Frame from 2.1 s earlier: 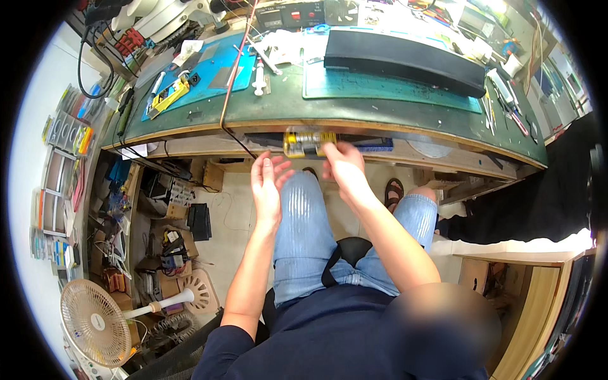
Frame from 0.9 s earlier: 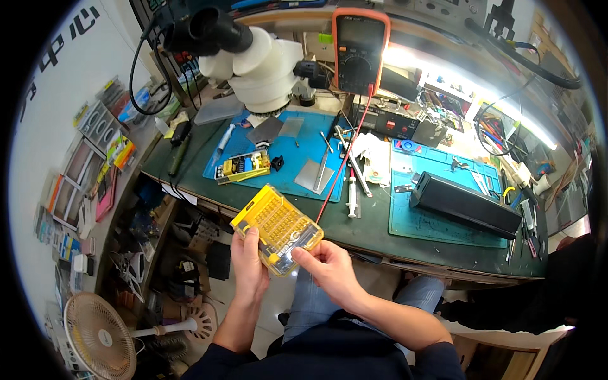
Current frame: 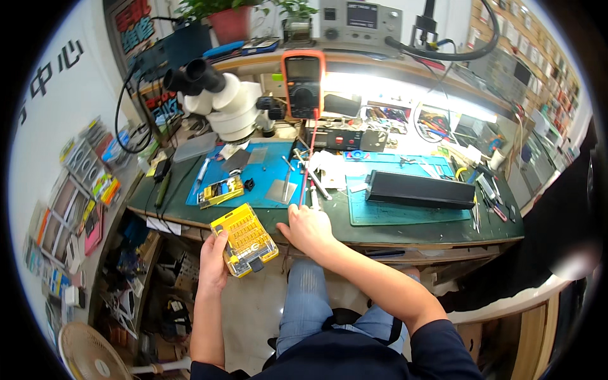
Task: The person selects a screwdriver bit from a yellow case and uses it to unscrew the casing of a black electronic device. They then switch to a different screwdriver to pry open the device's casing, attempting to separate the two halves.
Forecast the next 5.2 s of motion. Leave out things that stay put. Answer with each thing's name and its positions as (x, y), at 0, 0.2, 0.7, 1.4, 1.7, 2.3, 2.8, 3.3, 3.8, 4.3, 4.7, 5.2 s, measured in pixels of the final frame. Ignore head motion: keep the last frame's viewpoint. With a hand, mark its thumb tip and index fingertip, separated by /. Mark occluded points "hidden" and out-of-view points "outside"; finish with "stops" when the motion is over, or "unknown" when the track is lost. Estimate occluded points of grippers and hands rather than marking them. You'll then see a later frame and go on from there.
yellow screwdriver bit case with clear lid: (244, 239) (266, 217) (281, 208) stops
black and yellow screwdriver: hidden hidden (267, 209) (267, 209) (267, 209) (269, 223) (293, 181) (319, 188) (316, 187) (310, 190) (313, 196) (316, 194)
red multimeter test lead: (305, 180) (318, 177) (313, 176) stops
long metal screwdriver bit: hidden hidden hidden hidden hidden hidden hidden hidden (262, 213) (279, 214) (276, 213) (285, 218)
left hand: (225, 232)/(232, 228) (245, 202)/(246, 198) (262, 201)/(253, 194) (276, 244)/(261, 207) (276, 246)/(262, 209) (259, 227)/(251, 206) (263, 220)/(260, 203) (272, 225)/(261, 202) (263, 210)/(260, 202) (275, 218)/(280, 209) (270, 210)/(274, 201) (277, 221)/(281, 217)
right hand: (282, 226)/(297, 219) (327, 221)/(332, 215) (298, 239)/(292, 217) (285, 155)/(292, 137) (297, 154)/(304, 135) (259, 209)/(281, 203) (295, 163)/(302, 178) (323, 180)/(320, 173) (321, 182)/(323, 168) (317, 184)/(317, 175) (321, 191)/(320, 188) (326, 187)/(329, 179)

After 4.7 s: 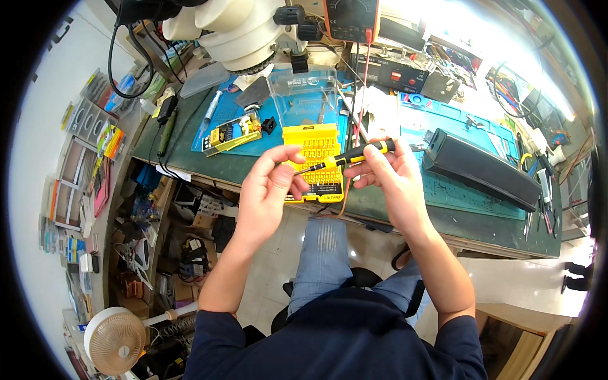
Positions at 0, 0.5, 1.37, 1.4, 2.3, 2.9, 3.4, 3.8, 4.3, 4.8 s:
black and yellow screwdriver: (356, 155) (363, 156) (395, 145) (396, 145) (396, 148) (394, 148) (394, 148) (394, 149) (394, 151) (401, 160)
long metal screwdriver bit: (301, 172) (313, 179) hidden hidden (294, 174) (296, 179) (295, 183) (294, 180) (295, 177) (298, 176)
left hand: (293, 169)/(299, 155) (302, 184)/(309, 176) (295, 168)/(290, 160) (294, 169)/(290, 162) (295, 172)/(289, 163) (289, 177)/(290, 168) (294, 178)/(290, 171) (294, 178)/(291, 165) (295, 181)/(292, 166) (287, 182)/(289, 174)
right hand: (369, 148)/(367, 142) (378, 147)/(382, 133) (410, 138)/(410, 126) (410, 138)/(410, 127) (409, 141)/(409, 131) (405, 141)/(406, 130) (404, 142)/(406, 131) unknown

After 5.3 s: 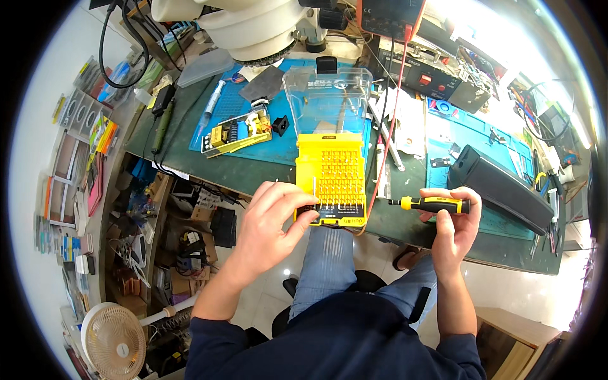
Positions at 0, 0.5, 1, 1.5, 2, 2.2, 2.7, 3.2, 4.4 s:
black and yellow screwdriver: (430, 204) (426, 203) (425, 199) (430, 208) (443, 256) (462, 279) (549, 252) (538, 235) (542, 239)
long black electronic device: (502, 189) (502, 189) (502, 189) (502, 189) (502, 189) (502, 189) (505, 193) (501, 206) (506, 211)
small metal screwdriver bit: hidden hidden hidden (358, 205) (415, 253) (435, 271) (522, 247) (517, 229) hidden
left hand: (309, 214)/(310, 202) (320, 216)/(321, 204) (317, 205)/(316, 201) (339, 201)/(349, 196) (406, 253)/(413, 248) (427, 274)/(433, 255) (474, 194)/(458, 133) (451, 220)/(476, 168) (444, 217)/(469, 166)
right hand: (439, 212)/(454, 190) (434, 211)/(449, 190) (429, 208)/(443, 187) (448, 212)/(450, 190) (458, 262)/(459, 249) (475, 282)/(480, 268) (559, 257)/(570, 237) (531, 239)/(550, 216) (533, 241)/(553, 219)

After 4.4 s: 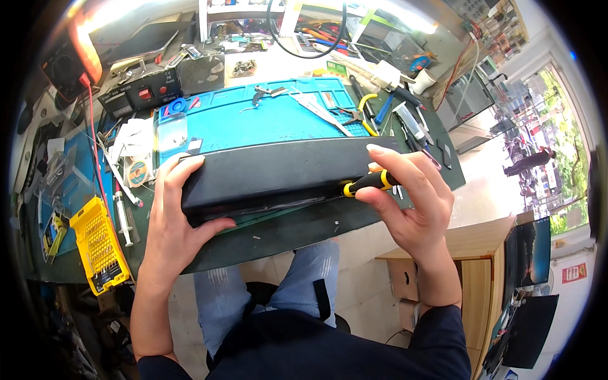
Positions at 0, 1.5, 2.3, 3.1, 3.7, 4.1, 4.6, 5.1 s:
black and yellow screwdriver: (367, 184) (361, 202) (370, 174) (372, 154) (370, 168) stops
long black electronic device: (290, 177) (313, 178) (313, 178) (305, 165) (300, 172) stops
left hand: (224, 223)/(196, 160) (284, 75)/(293, 64) (231, 119)/(230, 95) (247, 186)/(251, 144) (245, 199)/(256, 158) (245, 198)/(253, 158) stops
right hand: (356, 194)/(368, 148) (347, 207)/(362, 180) (345, 182)/(361, 150) (368, 157)/(377, 112) (369, 175)/(372, 129) (370, 177)/(380, 126) (362, 178)/(378, 125) (357, 182)/(376, 123)

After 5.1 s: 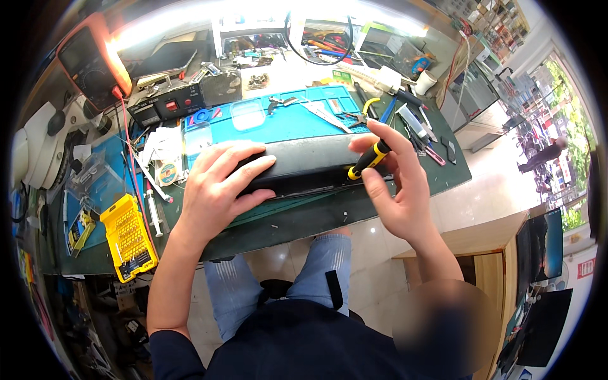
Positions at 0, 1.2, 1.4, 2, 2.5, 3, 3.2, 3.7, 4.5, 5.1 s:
black and yellow screwdriver: (369, 160) (369, 157) (379, 162) (367, 194) (348, 187) (260, 96) (258, 99) (335, 166) (301, 171) (289, 180)
long black electronic device: (306, 165) (313, 161) (311, 162) (306, 162) (303, 163) (301, 166) (293, 168) (279, 169) (277, 169) (274, 172)
left hand: (266, 193)/(268, 159) (275, 187)/(286, 174) (277, 191)/(288, 178) (281, 188)/(287, 175) (283, 187)/(289, 174) (285, 189)/(291, 177) (282, 195)/(282, 174) (257, 199)/(266, 165) (240, 171)/(252, 155) (218, 153)/(240, 150)
right hand: (356, 173)/(368, 122) (362, 167)/(370, 117) (369, 173)/(389, 120) (349, 193)/(360, 186) (344, 196)/(352, 189) (257, 108)/(260, 96) (255, 106)/(259, 98) (321, 156)/(329, 141) (292, 190)/(286, 135) (286, 193)/(264, 142)

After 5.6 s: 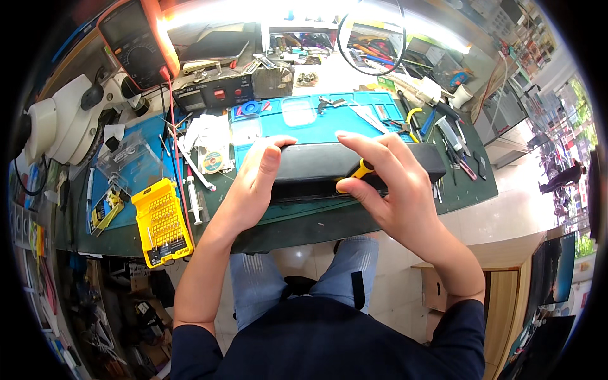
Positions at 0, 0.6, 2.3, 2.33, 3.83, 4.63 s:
black and yellow screwdriver: (357, 172) (355, 174) (351, 176) (351, 175) (356, 170) (360, 200)
left hand: (271, 145)/(291, 145) (275, 147)/(292, 144) (290, 154)/(291, 142) (290, 154)/(291, 142) (294, 157)/(290, 142) (296, 156)/(292, 141)
right hand: (355, 181)/(340, 136) (352, 186)/(337, 141) (348, 188)/(336, 140) (350, 187)/(336, 140) (353, 184)/(341, 133) (351, 202)/(357, 190)

